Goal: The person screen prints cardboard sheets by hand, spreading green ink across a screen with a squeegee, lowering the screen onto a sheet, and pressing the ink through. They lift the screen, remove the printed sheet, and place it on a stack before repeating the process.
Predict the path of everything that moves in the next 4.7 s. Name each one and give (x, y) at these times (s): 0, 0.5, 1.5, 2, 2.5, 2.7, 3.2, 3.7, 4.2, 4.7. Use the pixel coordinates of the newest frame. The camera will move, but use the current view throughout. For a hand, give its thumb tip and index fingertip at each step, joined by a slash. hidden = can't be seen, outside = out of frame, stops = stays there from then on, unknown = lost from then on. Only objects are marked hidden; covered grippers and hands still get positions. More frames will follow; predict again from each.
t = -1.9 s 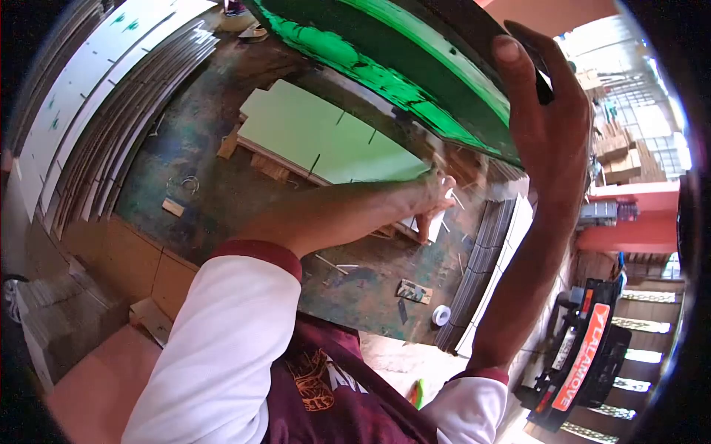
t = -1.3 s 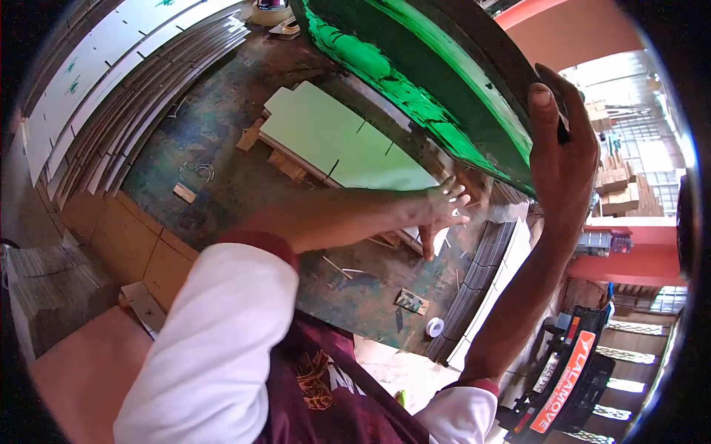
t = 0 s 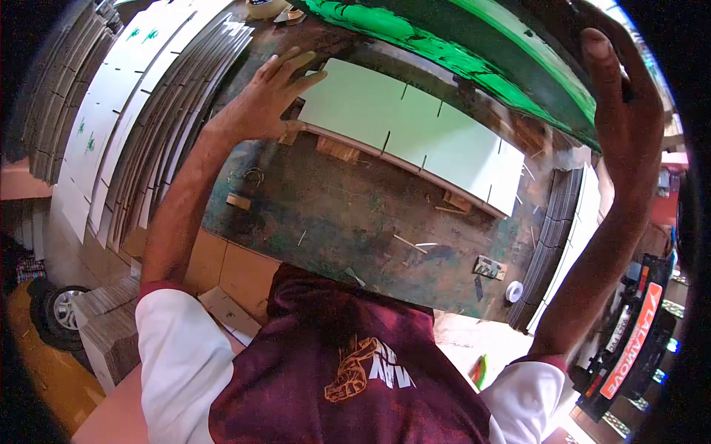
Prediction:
green-inked screen printing frame: (478, 39) (471, 29) (381, 144) (399, 128) (387, 129) (384, 131) (381, 124) (341, 142) (328, 141) (326, 140)
dark hand squeegee: hidden hidden (488, 85) (488, 90) (465, 165) (488, 115) (463, 156) (374, 68) (334, 117) (334, 69)
left hand: (304, 124)/(323, 73) (294, 117)/(319, 72) (192, 165)/(191, 148) (415, 186)/(385, 139) (408, 188)/(388, 147) (407, 189)/(387, 148) (407, 187)/(389, 149) (401, 191)/(383, 162) (396, 196)/(377, 195) (395, 196)/(373, 204)
right hand: (595, 14)/(590, 9) (586, 46)/(584, 17) (495, 68)/(502, 55) (495, 87)/(497, 76) (476, 174)/(482, 151) (492, 122)/(500, 100) (473, 166)/(480, 141) (385, 67)/(387, 41) (354, 126)/(347, 95) (331, 84)/(356, 62)

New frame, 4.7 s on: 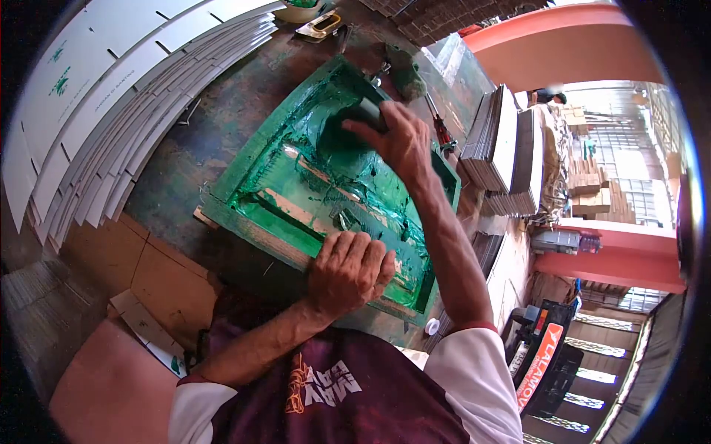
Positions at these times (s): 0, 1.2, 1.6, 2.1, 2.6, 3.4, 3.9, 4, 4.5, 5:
green-inked screen printing frame: (337, 189) (473, 114) (492, 110) (495, 111) (475, 95) (478, 86) (492, 103) (496, 107) (481, 141) (426, 188)
dark hand squeegee: (358, 120) (601, 133) (597, 125) (596, 125) (587, 98) (586, 99) (599, 118) (603, 127) (579, 188) (533, 216)
white slotted cardboard sheet: hidden (390, 182) (400, 195) (410, 196) (391, 278) (91, 22) (127, 23) stops
left hand: (390, 254)/(370, 258) (454, 271)/(459, 263) (377, 221)/(422, 169) (390, 207)/(444, 178) (397, 265)/(404, 251) (120, 9)/(127, 12) (252, 71)/(264, 62) (283, 57)/(293, 50) (329, 124)/(323, 113) (210, 80)/(249, 76)
right hand: (349, 134)/(380, 123) (618, 132)/(620, 136) (618, 114)/(618, 118) (619, 110)/(617, 116) (602, 105)/(605, 86) (599, 102)/(604, 91) (616, 109)/(612, 113) (619, 120)/(616, 125) (611, 158)/(608, 153) (533, 225)/(552, 217)

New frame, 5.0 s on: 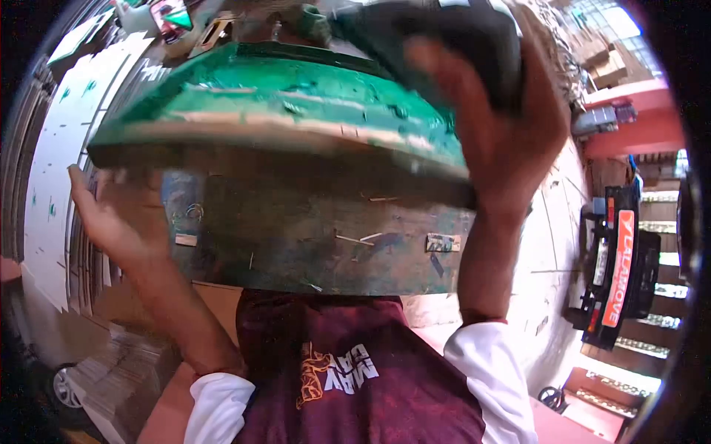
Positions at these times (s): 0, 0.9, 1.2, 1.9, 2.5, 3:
green-inked screen printing frame: (294, 111) (280, 158) (280, 158) (280, 158) (286, 74) (363, 9)
dark hand squeegee: (433, 50) (243, 97) (244, 134) (257, 125) (488, 17) outside
left hand: (76, 171)/(115, 139) (157, 179)/(157, 181) (158, 180)/(158, 181) (149, 186)/(154, 183) unknown
right hand: (436, 60)/(476, 36) (246, 107)/(262, 90) (250, 136)/(262, 116) (261, 127)/(276, 108) outside/(531, 9) unknown

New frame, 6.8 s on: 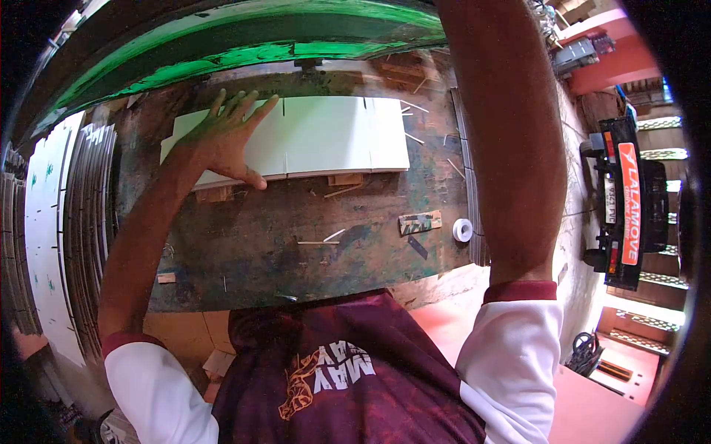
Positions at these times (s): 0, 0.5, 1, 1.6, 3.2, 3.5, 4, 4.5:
green-inked screen printing frame: hidden (240, 143) (276, 165) (276, 166) outside outside outside outside
dark hand squeegee: hidden (258, 48) (310, 81) (315, 149) hidden hidden hidden hidden
white slotted cardboard sheet: hidden hidden hidden hidden (278, 140) (204, 252) hidden (30, 248)

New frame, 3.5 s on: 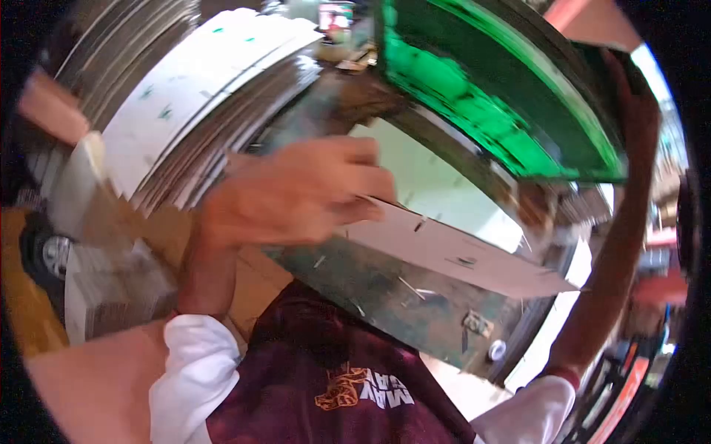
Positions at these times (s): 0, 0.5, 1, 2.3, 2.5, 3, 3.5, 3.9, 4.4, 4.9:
green-inked screen printing frame: (505, 83) (500, 76) (499, 74) (507, 118) (487, 117) (397, 202) (403, 204) stops
dark hand squeegee: (609, 72) (606, 71) (606, 69) (600, 135) (598, 146) (503, 223) (392, 125) (376, 160) (375, 159) (490, 177)
white slotted cardboard sheet: (428, 239) (112, 62) (179, 66) (185, 61) stops
left hand: (359, 210)/(374, 185) (135, 55)/(142, 55) (184, 57)/(198, 55) (322, 133)/(312, 117) (279, 120)/(294, 114) (261, 171)/(282, 169) (274, 154)/(252, 143) (276, 161)/(267, 153) stops
right hand: (609, 67)/(615, 54) (620, 80)/(611, 55) (606, 66)/(614, 56) (623, 114)/(626, 97) (614, 161)/(618, 138) (500, 225)/(524, 224) (386, 130)/(409, 122) (380, 164)/(400, 155) (373, 164)/(397, 157) (489, 178)/(501, 174)

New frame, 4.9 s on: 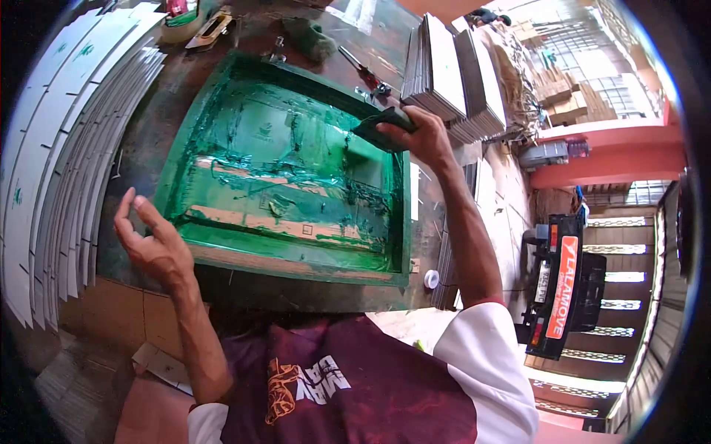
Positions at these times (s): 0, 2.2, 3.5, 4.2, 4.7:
green-inked screen printing frame: (291, 172) (380, 46) (372, 33) (377, 21) (375, 21)
dark hand squeegee: (381, 128) hidden (506, 23) (507, 18) (508, 17)
white slotted cardboard sheet: hidden (327, 159) (324, 178) hidden (27, 129)
left hand: (139, 197)/(132, 190) (323, 184)/(353, 127) (370, 183)/(379, 166) unknown
right hand: (381, 130)/(391, 121) (538, 16)/(540, 26) (525, 21)/(522, 10) (518, 7)/(518, 4) (521, 9)/(520, 3)

